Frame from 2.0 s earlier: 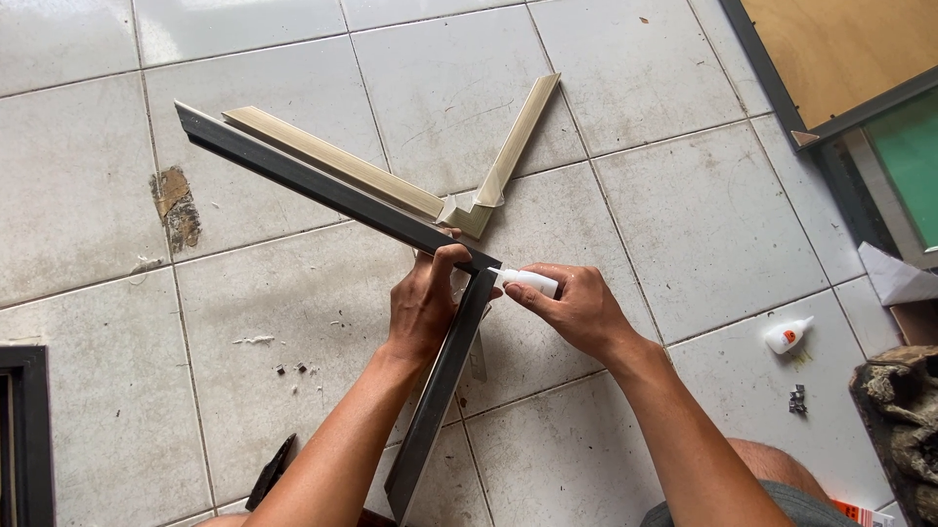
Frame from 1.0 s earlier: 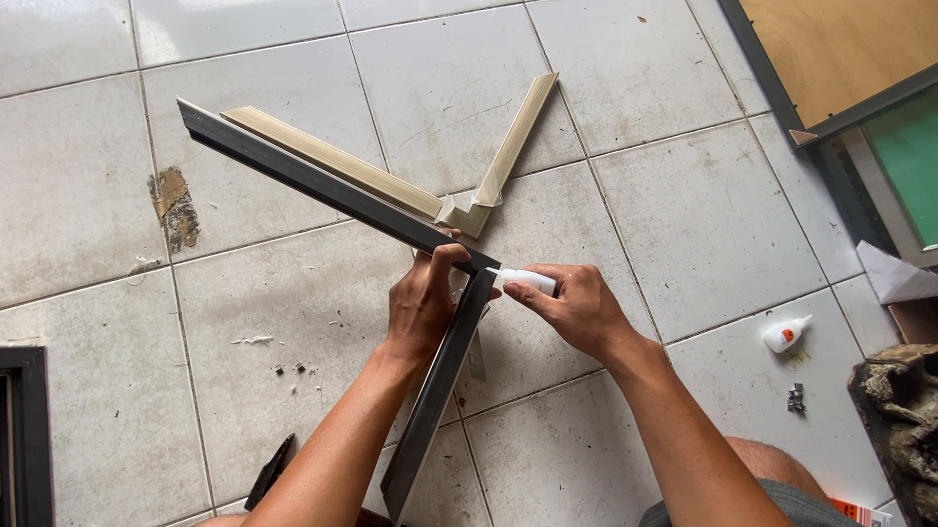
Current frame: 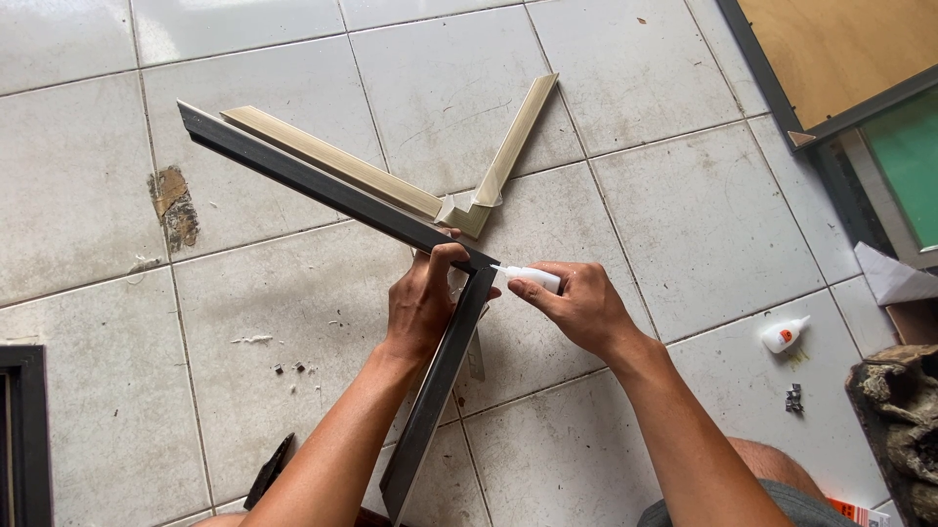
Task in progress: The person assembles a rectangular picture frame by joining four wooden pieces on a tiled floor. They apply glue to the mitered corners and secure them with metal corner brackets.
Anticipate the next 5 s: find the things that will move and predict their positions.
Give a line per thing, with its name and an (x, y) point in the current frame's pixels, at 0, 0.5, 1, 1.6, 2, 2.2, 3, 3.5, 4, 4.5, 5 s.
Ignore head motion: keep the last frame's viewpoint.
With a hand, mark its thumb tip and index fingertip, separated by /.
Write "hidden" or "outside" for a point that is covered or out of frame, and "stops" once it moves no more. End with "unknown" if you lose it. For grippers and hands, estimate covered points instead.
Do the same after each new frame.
L-shaped gold frame half: (384, 215) (385, 218) (384, 217) (446, 157) (422, 186) (414, 182) (390, 246) (409, 225) (419, 229) (451, 208) (462, 120)
L-shaped gold frame half: (387, 183) (387, 183) (387, 183) (387, 183) (387, 183) (387, 183) (346, 202) (311, 186) stops
small white glue bottle: (532, 278) (560, 260) (568, 252) stops
left hand: (488, 289)/(458, 261) (487, 291)/(458, 262) (492, 289)/(461, 260) (525, 299)/(496, 218) (459, 222)/(461, 207) (436, 223)/(441, 188) (454, 282)/(437, 260) (472, 230)/(476, 206) (444, 225)/(476, 215) (413, 254)/(376, 276) (428, 273)/(441, 234)
right hand: (512, 281)/(516, 292) (545, 263)/(542, 252) (568, 270)/(588, 267) (521, 258)/(506, 263) (551, 230)/(536, 257) (554, 224)/(519, 234) (533, 239)/(504, 255) (565, 232)/(522, 258) (489, 247)/(456, 261) (508, 152)/(486, 164) (477, 227)/(496, 233)

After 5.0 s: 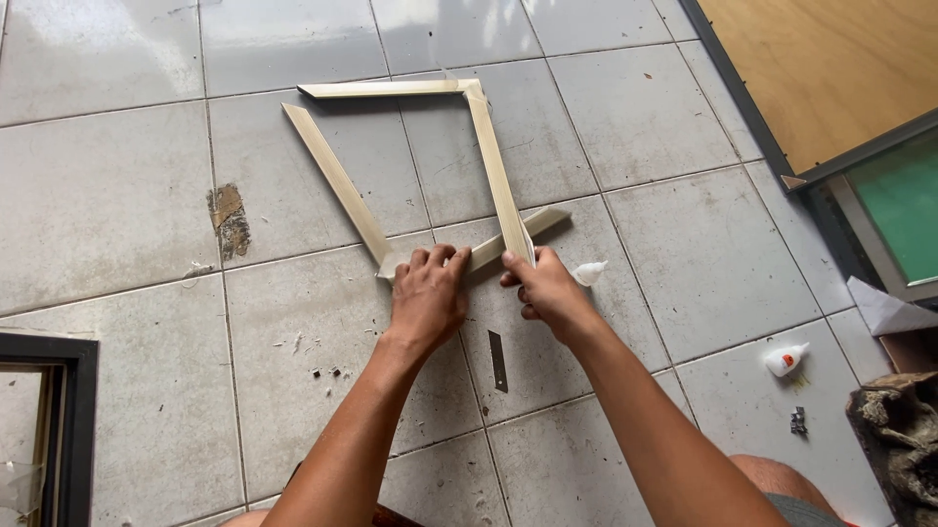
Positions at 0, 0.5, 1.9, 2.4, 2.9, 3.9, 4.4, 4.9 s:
L-shaped gold frame half: (492, 154) (499, 157) (525, 209) (542, 225) (488, 194) (516, 140) stops
L-shaped gold frame half: (356, 209) (315, 205) (314, 292) (313, 329) (279, 237) (345, 187) stops
left hand: (454, 290)/(467, 255) (363, 297)/(390, 277) (516, 331)/(504, 272) (490, 344)/(471, 277) (459, 321)/(448, 282) (514, 280)/(509, 253) (526, 283)/(516, 286) (502, 258)/(495, 269)
right hand: (503, 248)/(517, 255) (514, 270)/(525, 257) (560, 225)/(536, 239) (545, 218)/(523, 237) (488, 309)/(476, 296) (548, 283)/(529, 270) (557, 295)/(517, 280) (541, 295)/(524, 281)

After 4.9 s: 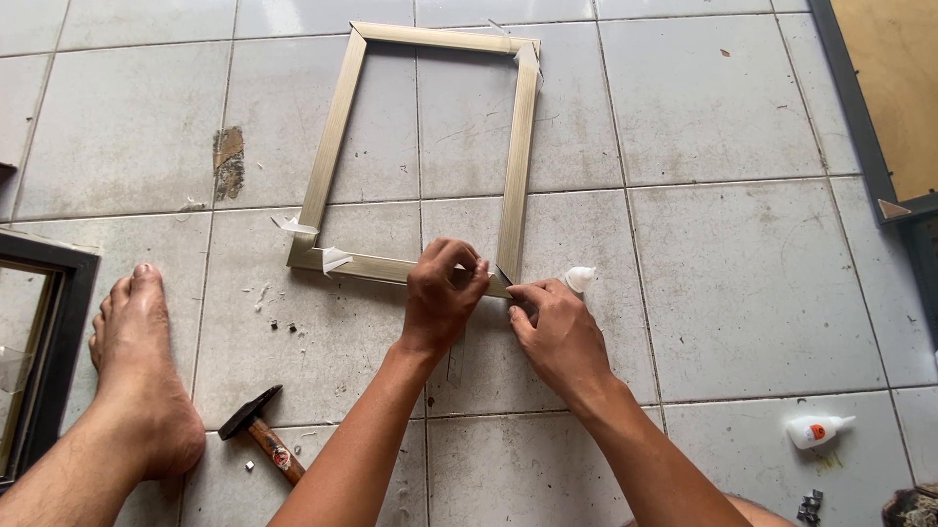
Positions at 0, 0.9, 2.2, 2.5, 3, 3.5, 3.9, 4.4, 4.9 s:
left hand: (485, 261)/(474, 272) (491, 302)/(520, 264) (487, 308)/(501, 231) (485, 291)/(479, 263) (489, 297)/(491, 271) (492, 289)/(492, 266) stops
right hand: (520, 310)/(509, 290) (522, 289)/(517, 271) (520, 278)/(533, 251) (528, 261)/(527, 281) (515, 265)/(523, 294) (514, 260)/(519, 286) stops

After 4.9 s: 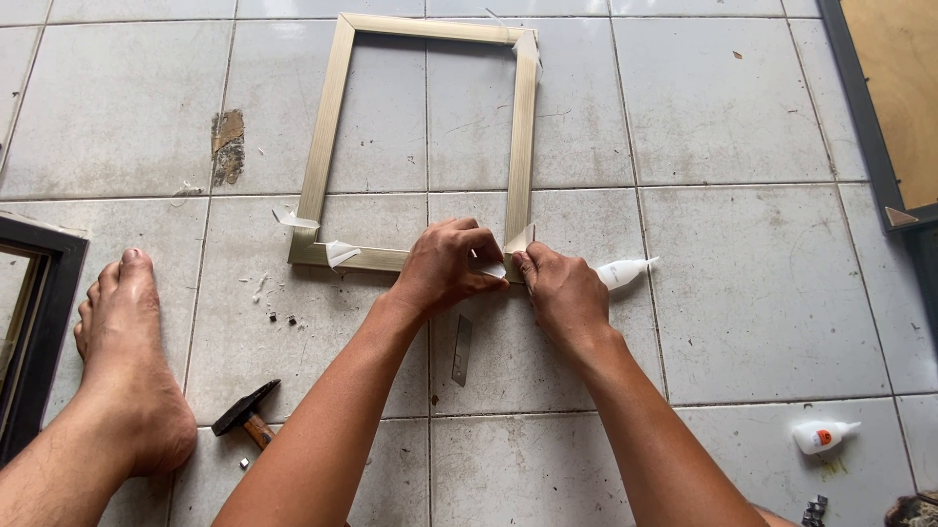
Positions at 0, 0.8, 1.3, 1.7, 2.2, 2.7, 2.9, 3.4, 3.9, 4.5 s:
small white glue bottle: (623, 272) (631, 279) (626, 278) (618, 281) (584, 280) (580, 255) (598, 244) stops
left hand: (500, 282)/(494, 260) (521, 276)/(534, 245) (520, 274)/(535, 242) stops
right hand: (525, 252)/(529, 280) (635, 255)/(637, 281) (610, 260)/(627, 284) (599, 268)/(620, 285) (563, 280)/(588, 274) (563, 258)/(581, 250) (580, 241)/(604, 227) (548, 278)/(553, 266) (541, 268)/(543, 270) (550, 297)/(544, 297)

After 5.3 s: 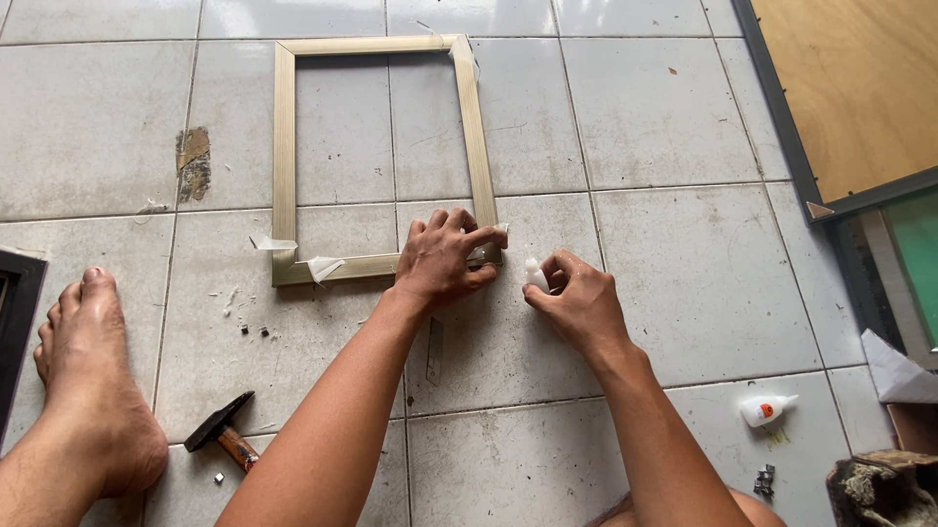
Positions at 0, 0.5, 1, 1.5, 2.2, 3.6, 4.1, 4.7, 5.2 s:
L-shaped gold frame half: (473, 122) (465, 119) (463, 119) (464, 120) (465, 119) (466, 120) (465, 118) (486, 112) (441, 122)
L-shaped gold frame half: (284, 181) (278, 184) (279, 185) (279, 184) (279, 184) (279, 184) (278, 182) (293, 155) (249, 189)
small white glue bottle: (538, 278) (526, 280) (521, 280) (520, 279) (521, 279) (566, 234) stops
left hand: (489, 269)/(500, 241) (488, 263)/(498, 236) (490, 263)/(499, 235) (489, 263)/(498, 235) (489, 263)/(499, 235) (485, 265)/(499, 235) (487, 266)/(497, 237) (480, 258)/(496, 231) (458, 271)/(471, 241)
right hand: (525, 288)/(541, 281) (523, 291)/(535, 293) (519, 294)/(533, 294) (516, 294)/(531, 295) (516, 292)/(532, 293) (556, 244)/(583, 225) (525, 262)/(519, 252) (517, 265)/(514, 253) (518, 234)/(508, 268)

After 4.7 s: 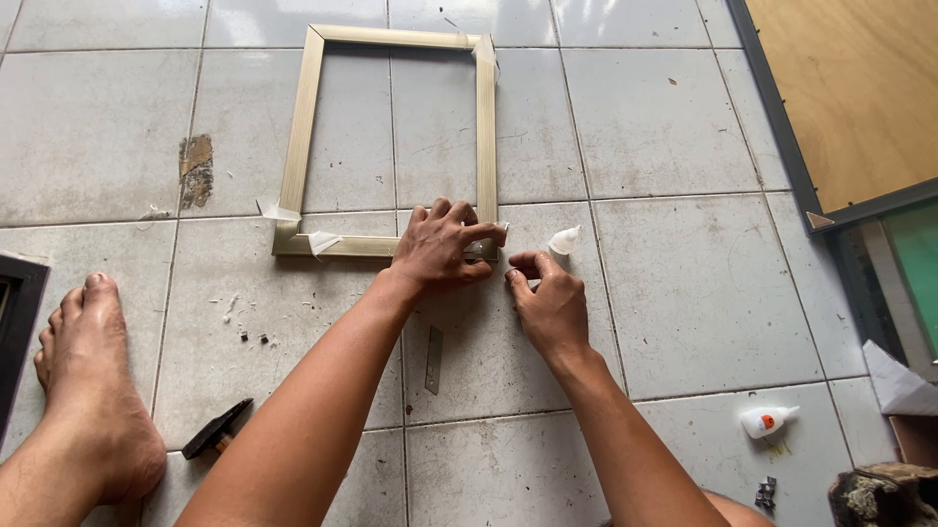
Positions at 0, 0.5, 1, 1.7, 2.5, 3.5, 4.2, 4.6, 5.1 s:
L-shaped gold frame half: (487, 120) (442, 130) (434, 132) (439, 138) (435, 138) (394, 124) (411, 125) (454, 137) (455, 138)
L-shaped gold frame half: (295, 161) (250, 195) (242, 207) (246, 208) (243, 210) (209, 216) (217, 201) (253, 168) (257, 171)
metal cutter blade: (434, 360) (434, 360) (449, 322) (496, 307) (502, 267) (487, 264) (443, 303) (472, 314) (472, 314)
left hand: (480, 266)/(496, 238) (457, 278)/(471, 248) (458, 277)/(472, 247) (465, 286)/(472, 259) (465, 286)/(473, 257) (441, 264)/(446, 238) (444, 267)/(449, 242) (455, 281)/(459, 264) (423, 254)/(355, 266)
right hand: (516, 272)/(514, 260) (518, 242)/(508, 275) (433, 350)/(457, 328) (499, 322)/(503, 317) (508, 271)/(508, 289) (485, 281)/(486, 290) (446, 308)/(452, 323) (483, 273)/(502, 306) (489, 265)/(487, 229)

